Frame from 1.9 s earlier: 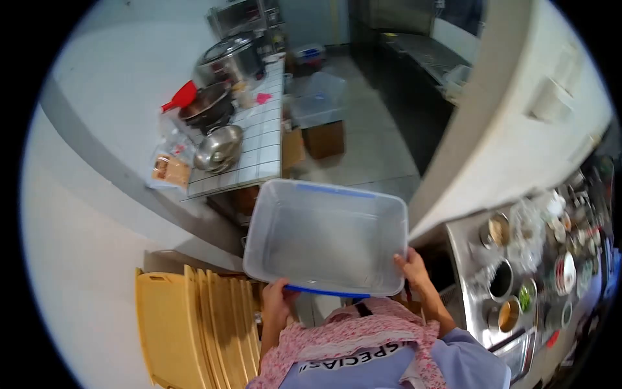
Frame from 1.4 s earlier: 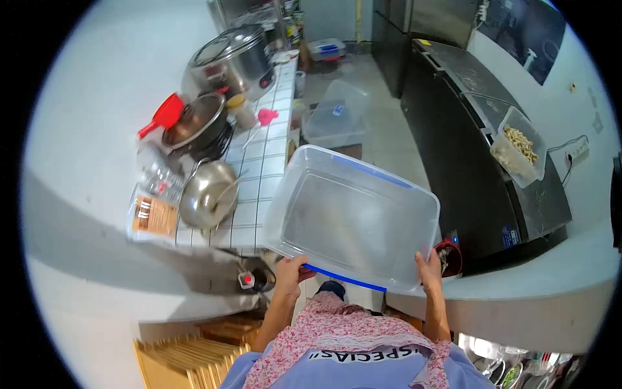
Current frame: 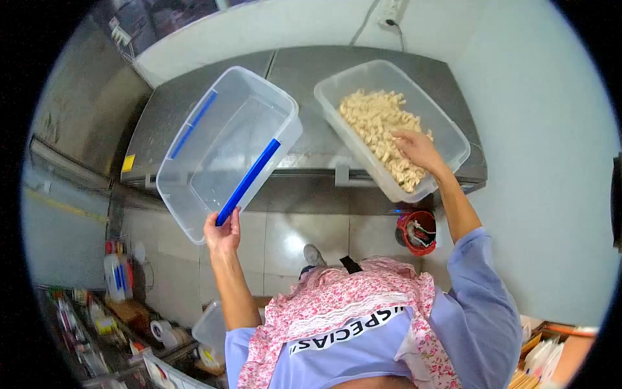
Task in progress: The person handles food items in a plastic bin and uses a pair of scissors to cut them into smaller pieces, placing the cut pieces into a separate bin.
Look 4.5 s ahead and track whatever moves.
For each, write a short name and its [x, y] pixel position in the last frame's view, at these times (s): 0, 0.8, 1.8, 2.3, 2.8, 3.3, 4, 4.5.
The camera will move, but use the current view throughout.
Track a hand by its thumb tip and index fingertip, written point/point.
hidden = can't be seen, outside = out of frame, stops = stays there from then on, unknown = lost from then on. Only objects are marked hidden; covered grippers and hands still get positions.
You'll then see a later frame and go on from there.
clear plastic bin with blue latches: [231, 153] [243, 112] stops
bunch of pale tofu skin strips: hidden hidden [385, 89] [384, 89] [384, 93] [372, 80] [363, 81] [376, 85]
left hand: [214, 211]/[229, 207] [270, 119]/[283, 122] [387, 87]/[387, 81] [384, 95]/[387, 87] [384, 98]/[379, 92] [376, 74]/[374, 74] [372, 78]/[372, 82] [382, 88]/[380, 84]
right hand: [397, 143]/[394, 138] [384, 100]/[389, 95] [395, 87]/[394, 80] [396, 89]/[396, 80] [396, 92]/[397, 88] [399, 94]/[396, 87] [390, 94]/[392, 92] [395, 85]/[396, 84]

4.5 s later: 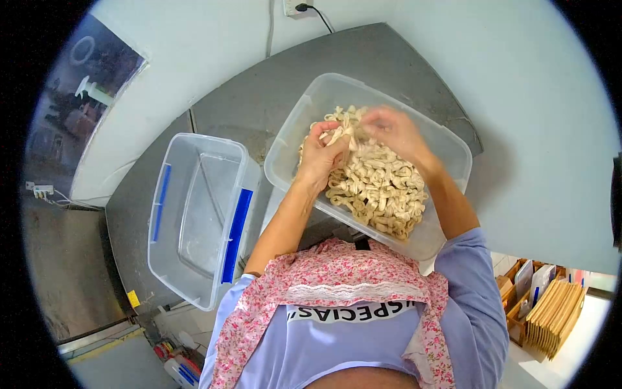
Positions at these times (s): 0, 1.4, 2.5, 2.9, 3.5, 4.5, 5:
bunch of pale tofu skin strips: [339, 135] [339, 139] [335, 128] [313, 128] [305, 133] [335, 136] [334, 136]
left hand: [349, 138]/[342, 128] [344, 137]/[345, 134] [333, 125]/[343, 125] [318, 126]/[321, 124] [315, 125]/[315, 119] [348, 133]/[347, 131] [349, 136]/[346, 131]
right hand: [365, 127]/[363, 121] [364, 136]/[350, 119] [350, 138]/[346, 119] [368, 129]/[358, 117] [378, 116]/[372, 113] [364, 140]/[362, 132] [359, 137]/[352, 125]

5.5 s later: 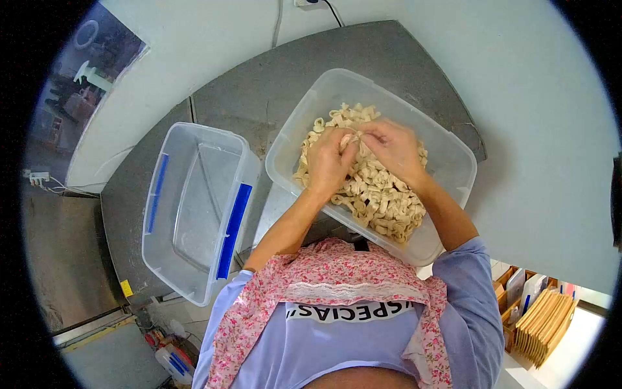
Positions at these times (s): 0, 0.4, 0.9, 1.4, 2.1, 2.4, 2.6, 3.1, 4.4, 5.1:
bunch of pale tofu skin strips: [349, 140] [353, 142] [357, 144] [358, 142] [324, 130] [321, 122] [321, 125] [343, 134] [352, 141] [354, 145]
left hand: [355, 141]/[350, 133] [356, 146]/[354, 135] [358, 151]/[353, 138] [366, 145]/[358, 136] [333, 122]/[336, 120] [326, 114]/[334, 109] [339, 126]/[335, 117] [354, 135]/[350, 127] [359, 146]/[353, 138] [362, 149]/[355, 143]
right hand: [365, 137]/[362, 126] [367, 141]/[365, 132] [373, 138]/[367, 131] [377, 140]/[374, 137] [382, 136]/[379, 130] [376, 136]/[371, 128] [377, 134]/[372, 126] [363, 137]/[356, 121] [368, 139]/[362, 130] [371, 135]/[366, 128]

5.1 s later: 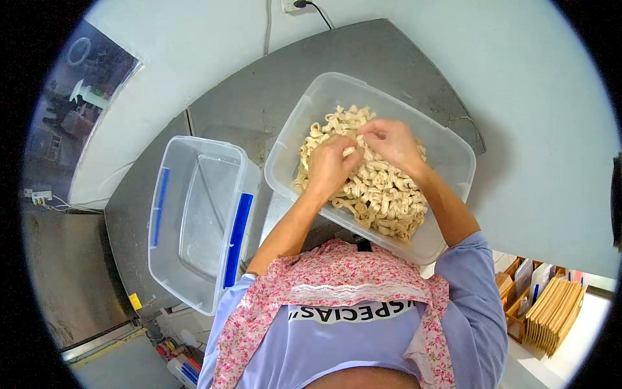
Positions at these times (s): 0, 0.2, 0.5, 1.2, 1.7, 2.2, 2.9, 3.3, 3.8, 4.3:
bunch of pale tofu skin strips: [351, 149] [349, 137] [341, 131] [335, 128] [339, 132] [328, 119] [348, 117] [324, 111] [332, 107] [370, 103]
left hand: [359, 152]/[351, 146] [351, 139]/[349, 136] [348, 135]/[348, 131] [338, 127]/[338, 105] [343, 131]/[354, 127] [316, 91]/[334, 98] [338, 64]/[349, 70] [266, 61]/[277, 61] [300, 79]/[349, 91] [365, 127]/[368, 117]
right hand: [367, 137]/[361, 131] [373, 140]/[363, 132] [354, 142]/[349, 126] [348, 142]/[346, 131] [353, 141]/[358, 139] [344, 158]/[342, 143] [356, 145]/[348, 150] [362, 130]/[357, 140] [364, 121]/[359, 105] [376, 75]/[361, 76]

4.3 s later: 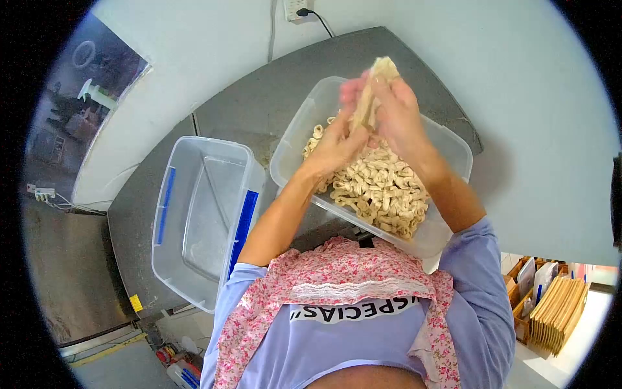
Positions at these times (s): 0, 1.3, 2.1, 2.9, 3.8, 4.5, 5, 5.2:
bunch of pale tofu skin strips: [369, 99] [446, 149] [449, 151] [487, 201] [523, 196] [502, 190] stops
left hand: [365, 121]/[368, 114] [418, 215]/[426, 184] [360, 166]/[356, 150] [488, 188]/[494, 186] [521, 209]/[517, 204] [501, 196]/[491, 192] stops
right hand: [373, 73]/[360, 74] [473, 95]/[463, 110] [454, 117]/[450, 132] [518, 188]/[502, 187] [540, 167]/[531, 181] [519, 166]/[511, 175] [520, 167]/[515, 178] [521, 168]/[517, 178]

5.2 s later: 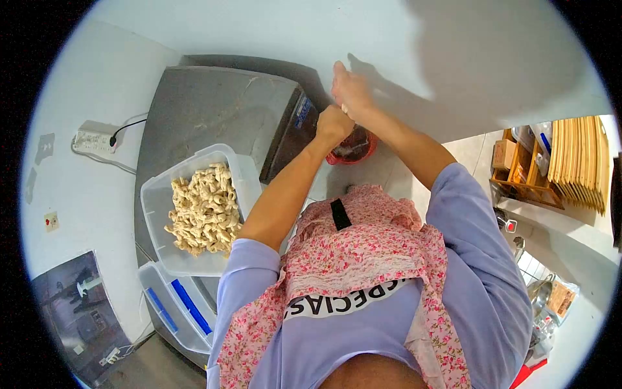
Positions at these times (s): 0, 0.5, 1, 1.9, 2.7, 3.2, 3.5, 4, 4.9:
bunch of pale tofu skin strips: [344, 108] [341, 101] [301, 87] [163, 240] [157, 258] [141, 266] [149, 254] [137, 257] [135, 255]
left hand: [353, 113]/[344, 117] [358, 108]/[355, 109] [284, 82]/[302, 84] [163, 244]/[164, 236] [160, 264]/[160, 258] [171, 241]/[182, 229] [137, 259]/[141, 239] [133, 257]/[140, 246] [126, 252]/[137, 241]
right hand: [336, 64]/[339, 83] [342, 58]/[328, 72] [324, 55]/[291, 81] [159, 236]/[161, 230] [154, 254]/[160, 249] [119, 258]/[128, 254] [124, 258]/[133, 251] [123, 254]/[126, 250] [114, 254]/[120, 250]

